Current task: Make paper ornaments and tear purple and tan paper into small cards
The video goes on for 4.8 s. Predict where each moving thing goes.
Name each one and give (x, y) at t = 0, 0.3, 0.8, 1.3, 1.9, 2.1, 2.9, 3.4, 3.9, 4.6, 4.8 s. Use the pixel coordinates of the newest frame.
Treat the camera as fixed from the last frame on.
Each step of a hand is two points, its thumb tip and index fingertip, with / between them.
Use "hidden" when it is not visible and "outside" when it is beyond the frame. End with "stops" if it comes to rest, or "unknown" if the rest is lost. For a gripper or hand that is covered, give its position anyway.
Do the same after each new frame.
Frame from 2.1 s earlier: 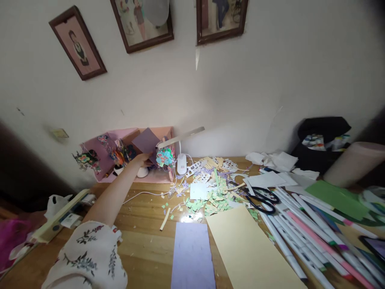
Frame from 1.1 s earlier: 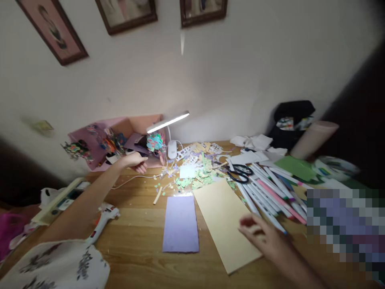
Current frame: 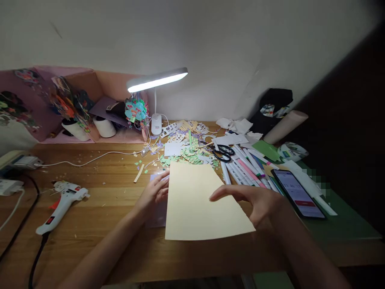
tan paper sheet: (200, 202) (192, 193) (200, 211) (193, 213) (195, 216) (193, 214) (189, 209) (188, 205) (185, 200) (182, 195) (180, 192)
left hand: (169, 178)/(174, 172) (168, 178)/(173, 175) (181, 193)/(197, 203) (190, 202)/(192, 207) (190, 204)/(194, 206) (189, 202)/(193, 204) (186, 198)/(185, 205) (183, 196)/(181, 203) (180, 192)/(179, 199) (177, 190)/(176, 196) (176, 187)/(175, 192)
right hand: (249, 234)/(213, 201) (213, 187)/(215, 194) (204, 183)/(213, 183) (200, 183)/(201, 181) (199, 187)/(203, 189) (200, 184)/(201, 186) (201, 181)/(194, 185) (198, 187)/(196, 192) (194, 194)/(192, 202) (192, 198)/(192, 206) (192, 198)/(192, 207)

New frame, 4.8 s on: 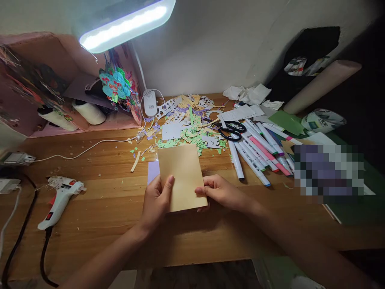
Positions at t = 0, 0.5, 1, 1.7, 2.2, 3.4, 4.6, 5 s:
tan paper sheet: (182, 177) (180, 161) (176, 166) (197, 222) (200, 213) (193, 197) (178, 192) (183, 190)
left hand: (175, 177)/(175, 181) (186, 183)/(187, 201) (195, 199)/(208, 212) (197, 198)/(198, 200) (189, 199)/(189, 205) (182, 170)/(181, 181) (165, 165)/(167, 171) (166, 165)/(165, 174)
right hand: (193, 190)/(194, 197) (196, 181)/(204, 198) (206, 168)/(209, 183) (206, 203)/(222, 210) (213, 200)/(220, 213) (205, 174)/(198, 170) (206, 177)/(208, 179) (204, 171)/(200, 172)

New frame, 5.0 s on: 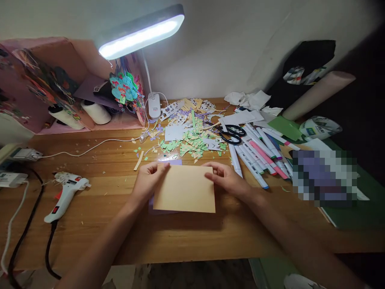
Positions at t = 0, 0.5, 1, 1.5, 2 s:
tan paper sheet: (185, 189) (189, 195) (213, 173) (196, 207) (196, 205)
left hand: (169, 165)/(168, 173) (178, 175)/(177, 176) (163, 162)/(163, 164) (186, 184)/(188, 188) (180, 181)/(182, 186)
right hand: (205, 171)/(201, 172) (204, 182)/(195, 178) (225, 160)/(221, 158) (204, 182)/(202, 182) (202, 183)/(202, 187)

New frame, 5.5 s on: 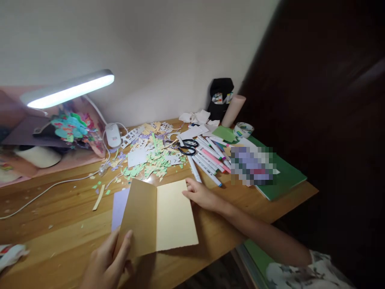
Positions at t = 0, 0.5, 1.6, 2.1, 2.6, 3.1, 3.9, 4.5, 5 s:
tan paper sheet: (158, 217) (161, 216) (162, 207) (177, 210) (176, 211) (180, 212) (159, 195) (156, 195) (175, 207)
tan paper half sheet: hidden hidden hidden (133, 217) (133, 218) (137, 214) (145, 208) stops
left hand: (135, 237)/(135, 244) (149, 205)/(157, 190) (154, 208)/(156, 189) stops
right hand: (181, 193)/(184, 191) (178, 189)/(181, 193) (178, 186)/(179, 182) (182, 197)/(187, 190) (181, 213)/(182, 206) (185, 221)/(187, 211) (180, 198)/(180, 194) (269, 186)/(268, 177) (205, 185)/(197, 182)

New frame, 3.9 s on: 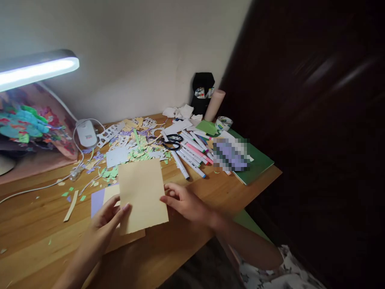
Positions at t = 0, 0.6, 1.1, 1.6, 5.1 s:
tan paper sheet: (143, 195) (140, 195) (160, 205) (162, 172) (132, 201)
left hand: (129, 205)/(129, 195) (128, 200)/(123, 197) (146, 203)/(144, 197) (138, 187)/(137, 182) unknown
right hand: (165, 194)/(165, 190) (246, 174)/(245, 166) (189, 178)/(182, 177) (172, 163)/(171, 164) (170, 170)/(169, 174)

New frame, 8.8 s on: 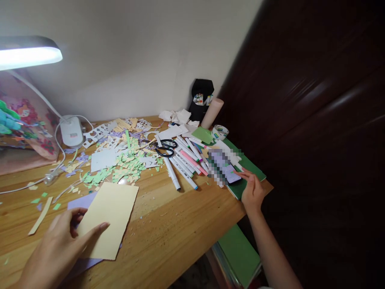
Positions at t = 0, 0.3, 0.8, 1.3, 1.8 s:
right hand: (252, 176)/(240, 171) (239, 168)/(235, 162) (235, 163)/(228, 159) (244, 181)/(234, 177) (245, 182)/(234, 178)

